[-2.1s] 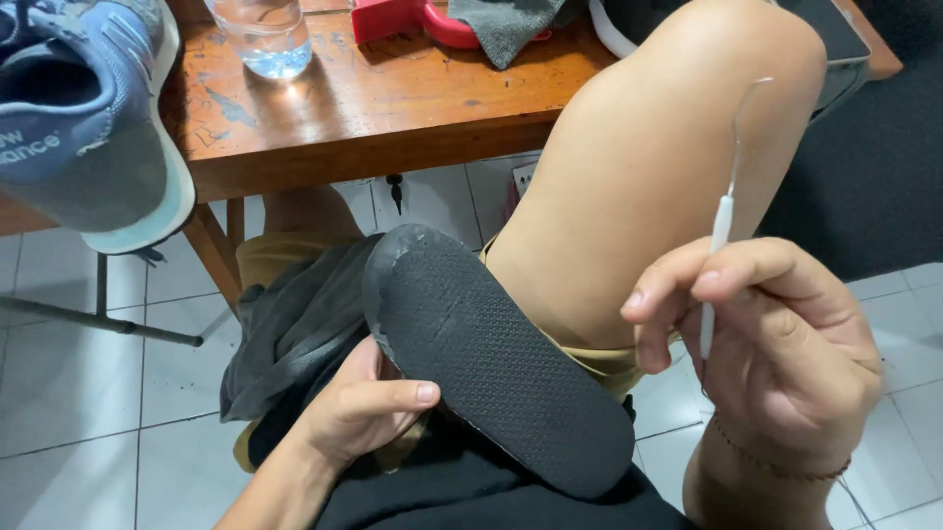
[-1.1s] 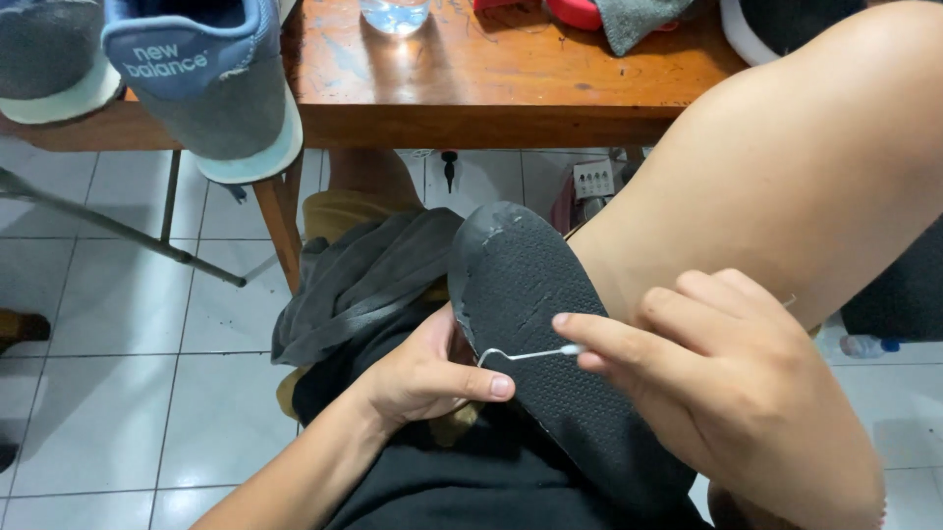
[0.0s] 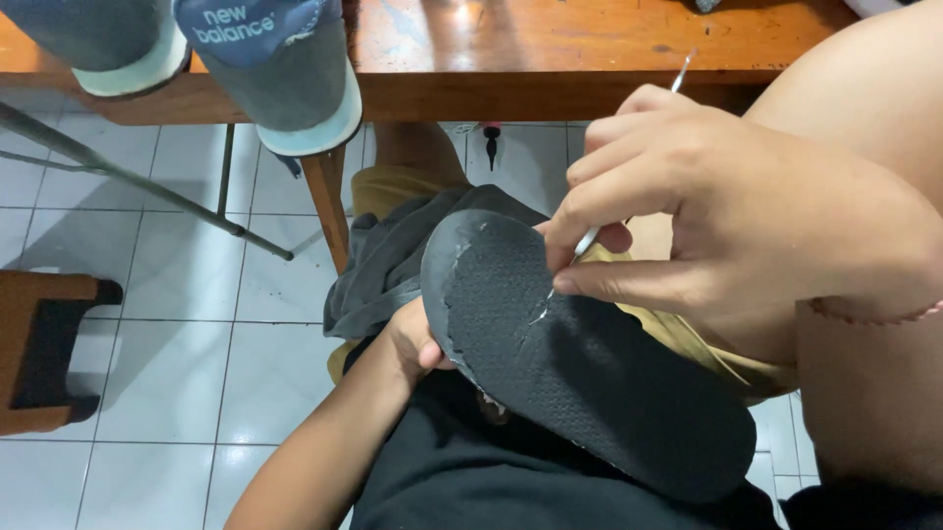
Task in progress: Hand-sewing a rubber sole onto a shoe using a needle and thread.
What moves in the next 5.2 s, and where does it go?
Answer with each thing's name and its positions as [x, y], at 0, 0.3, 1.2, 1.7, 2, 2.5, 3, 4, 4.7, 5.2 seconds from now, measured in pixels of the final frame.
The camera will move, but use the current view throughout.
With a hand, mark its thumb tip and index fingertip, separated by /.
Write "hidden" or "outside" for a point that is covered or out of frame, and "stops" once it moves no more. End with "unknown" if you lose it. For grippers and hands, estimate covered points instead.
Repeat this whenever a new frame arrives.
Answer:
black shoe with textured rubber sole: [582, 356] [532, 361] [513, 323] [514, 437] [534, 464] [548, 434] [541, 422] [528, 406] stops
double-ended metal hook pick: [592, 236] [536, 311] [552, 379] [603, 370] [632, 365] [678, 356] [623, 380] [589, 397] [586, 398] [610, 396]
left hand: [454, 382]/[529, 307] [441, 353]/[509, 286] [456, 435]/[557, 318] outside/[549, 356] outside/[561, 374] [405, 442]/[600, 287] [429, 418]/[556, 347] [424, 402]/[541, 346] stops
right hand: [554, 289]/[571, 288] [516, 325]/[516, 308] [549, 404]/[516, 387] unknown

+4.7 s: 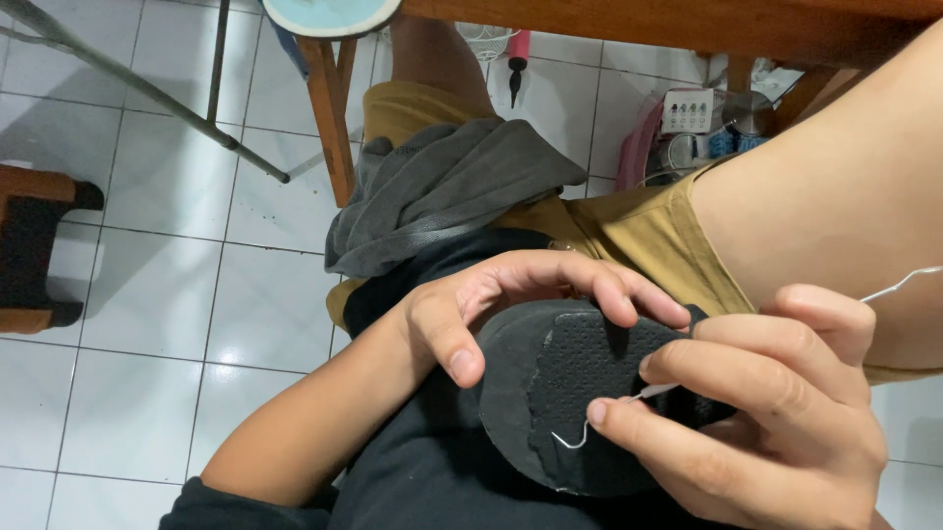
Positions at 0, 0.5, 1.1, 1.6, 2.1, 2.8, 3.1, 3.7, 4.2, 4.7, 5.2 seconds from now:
double-ended metal hook pick: [666, 387] [690, 386] [693, 387] [686, 392] [687, 391] [687, 391] [681, 392] [680, 393] [681, 394] [681, 394] [678, 387]
left hand: [471, 373]/[624, 321] [471, 373]/[625, 326] [473, 375]/[625, 320] [469, 371]/[624, 320] [469, 368]/[624, 317] [467, 370]/[624, 315] [469, 368]/[622, 317] [467, 369]/[621, 318] [465, 368]/[621, 318] [473, 363]/[615, 309] [474, 356]/[605, 301]
right hand: [649, 382]/[595, 409] [684, 381]/[629, 406] [686, 381]/[630, 406] [674, 392]/[629, 409] [679, 386]/[629, 406] [677, 390]/[629, 406] [668, 388]/[626, 406] [668, 389]/[622, 406] [680, 381]/[625, 408] [686, 385]/[623, 404] [687, 370]/[620, 397]

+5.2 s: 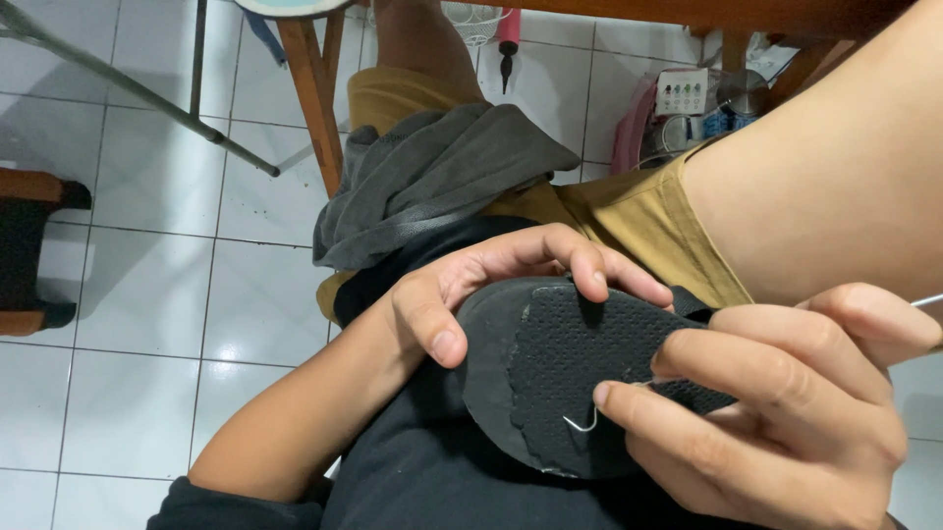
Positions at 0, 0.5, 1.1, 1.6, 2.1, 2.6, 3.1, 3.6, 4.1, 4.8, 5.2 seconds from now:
double-ended metal hook pick: [666, 380] [678, 367] [671, 389] [673, 388] [654, 397] [652, 404] [653, 396] [702, 365] [686, 360] [676, 362] [688, 356]
left hand: [455, 354]/[590, 294] [455, 367]/[592, 302] [451, 372]/[597, 307] [447, 373]/[602, 310] [451, 369]/[601, 307] [452, 368]/[599, 305] [450, 367]/[599, 304] [451, 368]/[599, 307] stops
right hand: [675, 362]/[608, 390] [689, 362]/[613, 375] [663, 382]/[611, 403] [670, 373]/[613, 402] [645, 388]/[599, 420] [673, 397]/[596, 427] [642, 386]/[600, 421] [693, 365]/[634, 377] [659, 359]/[615, 374] [649, 352]/[607, 374] [653, 328]/[622, 369]

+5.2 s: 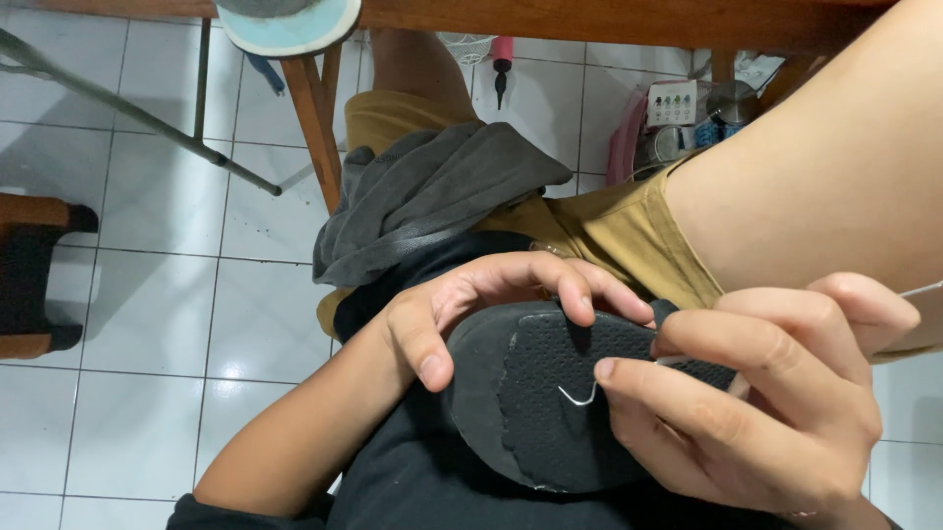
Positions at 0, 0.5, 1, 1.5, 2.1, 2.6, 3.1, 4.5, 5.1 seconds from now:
right hand: [641, 333]/[612, 373] [677, 363]/[606, 384] [649, 356]/[596, 390] [662, 351]/[601, 381] [656, 350]/[599, 387] [661, 353]/[600, 387] [656, 350]/[597, 386] [649, 344]/[602, 379] [653, 340]/[601, 378]

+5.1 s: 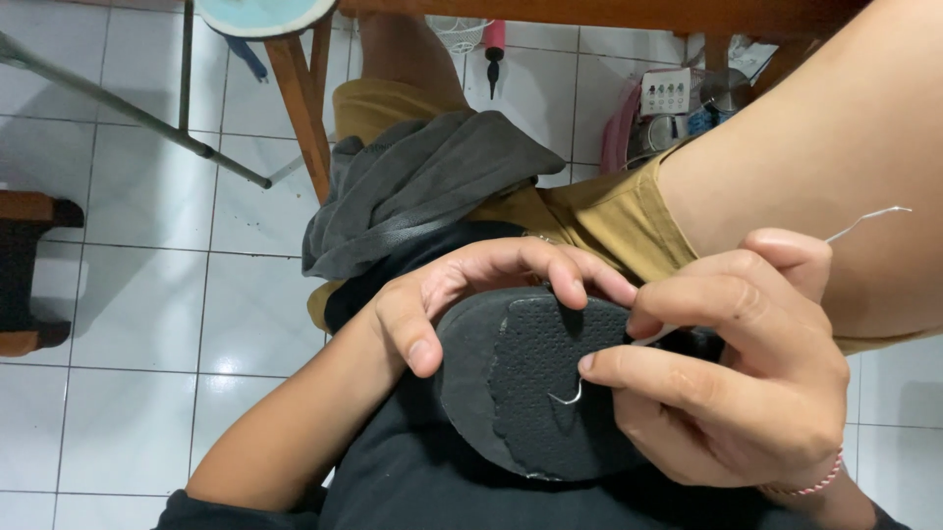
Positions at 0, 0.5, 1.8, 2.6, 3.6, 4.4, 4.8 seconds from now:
double-ended metal hook pick: [656, 336] [659, 331] [668, 315] stops
left hand: [427, 364]/[574, 304] [428, 363]/[574, 298] [428, 351]/[581, 290] stops

